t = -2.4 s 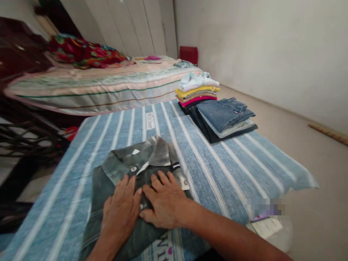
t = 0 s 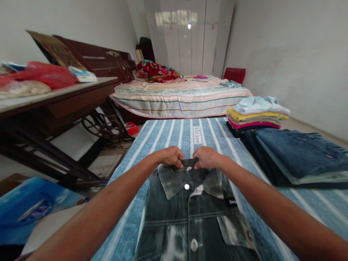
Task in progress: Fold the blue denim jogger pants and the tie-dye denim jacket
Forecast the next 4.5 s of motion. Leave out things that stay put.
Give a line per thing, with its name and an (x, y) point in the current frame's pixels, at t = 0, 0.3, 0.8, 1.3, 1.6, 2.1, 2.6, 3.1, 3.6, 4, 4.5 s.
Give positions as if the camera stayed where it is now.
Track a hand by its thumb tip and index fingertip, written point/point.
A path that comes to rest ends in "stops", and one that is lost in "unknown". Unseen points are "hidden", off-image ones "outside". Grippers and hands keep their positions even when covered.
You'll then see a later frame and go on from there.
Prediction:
left hand: (181, 169)/(179, 167) (184, 165)/(180, 166) (185, 166)/(181, 168) (182, 169)/(182, 162) (181, 170)/(182, 166) (181, 169)/(182, 167) (180, 168)/(178, 165) (179, 168)/(179, 163) (180, 165)/(178, 162) (181, 161)/(181, 159) (193, 183)/(193, 183)
right hand: (196, 169)/(195, 164) (196, 166)/(196, 165) (201, 170)/(199, 162) (206, 167)/(205, 166) (206, 167)/(205, 166) (205, 167)/(206, 167) (204, 167)/(204, 166) (202, 163)/(202, 162) (202, 160)/(204, 160) (202, 159)/(205, 155) (202, 158)/(207, 156)

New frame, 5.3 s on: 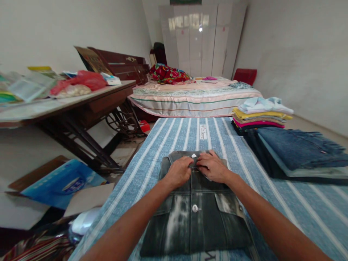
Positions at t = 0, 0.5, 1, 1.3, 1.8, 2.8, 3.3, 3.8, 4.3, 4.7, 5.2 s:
green tie-dye denim jacket: (193, 199) (194, 199) (194, 199) (194, 200) (195, 200) (193, 201) (192, 197) (193, 197) (200, 199) stops
left hand: (188, 170)/(193, 166) (189, 168)/(193, 168) (190, 170)/(194, 168) (175, 161)/(180, 158) (169, 161)/(168, 162) (170, 158)/(169, 159) (167, 156)/(167, 157) (192, 168)/(194, 166) (206, 194)/(201, 178) stops
right hand: (200, 168)/(195, 168) (199, 171)/(195, 171) (198, 171)/(195, 171) (198, 171)/(194, 170) (184, 165)/(187, 166) (179, 160)/(181, 161) (191, 153)/(190, 153) (214, 160)/(214, 155) (211, 166)/(211, 157) (201, 186)/(200, 175) (218, 175)/(218, 168)

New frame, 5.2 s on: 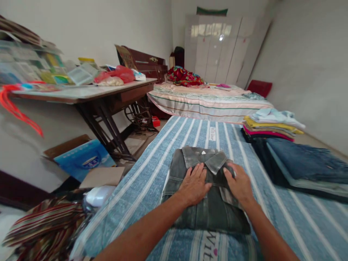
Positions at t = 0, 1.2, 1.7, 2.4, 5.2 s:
green tie-dye denim jacket: (204, 188) (208, 192) (205, 190) (200, 187) (196, 178)
left hand: (210, 185)/(206, 171) (213, 187)/(207, 174) (175, 171)/(171, 166) (179, 170)/(172, 174) (184, 161)/(182, 159)
right hand: (224, 170)/(224, 165) (229, 183)/(231, 183) (231, 184)/(231, 187) (228, 182)/(229, 185) (229, 174)/(231, 177)

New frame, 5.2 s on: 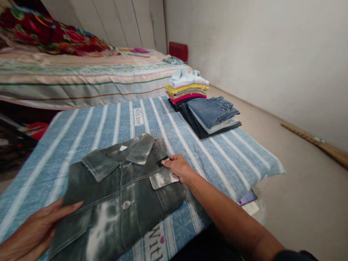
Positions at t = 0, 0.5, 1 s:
green tie-dye denim jacket: (125, 192) (148, 158) (218, 101)
right hand: (161, 163)/(164, 165) (177, 130)/(178, 132) (231, 87)/(231, 91)

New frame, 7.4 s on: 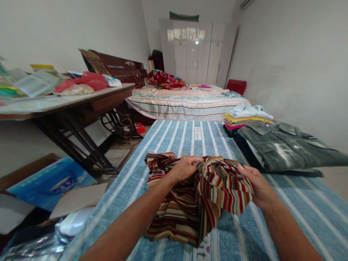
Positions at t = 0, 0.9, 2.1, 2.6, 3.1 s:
red and brown striped garment: (195, 196) (184, 200) (195, 203) (186, 201) (186, 199)
left hand: (200, 164)/(201, 165) (181, 179)/(183, 186) (195, 190)/(197, 195) (168, 170)/(165, 176) (170, 177)/(162, 172)
right hand: (235, 166)/(227, 166) (220, 168)/(217, 162) (222, 165)/(217, 175) (211, 171)/(213, 171) (210, 211)/(214, 225)

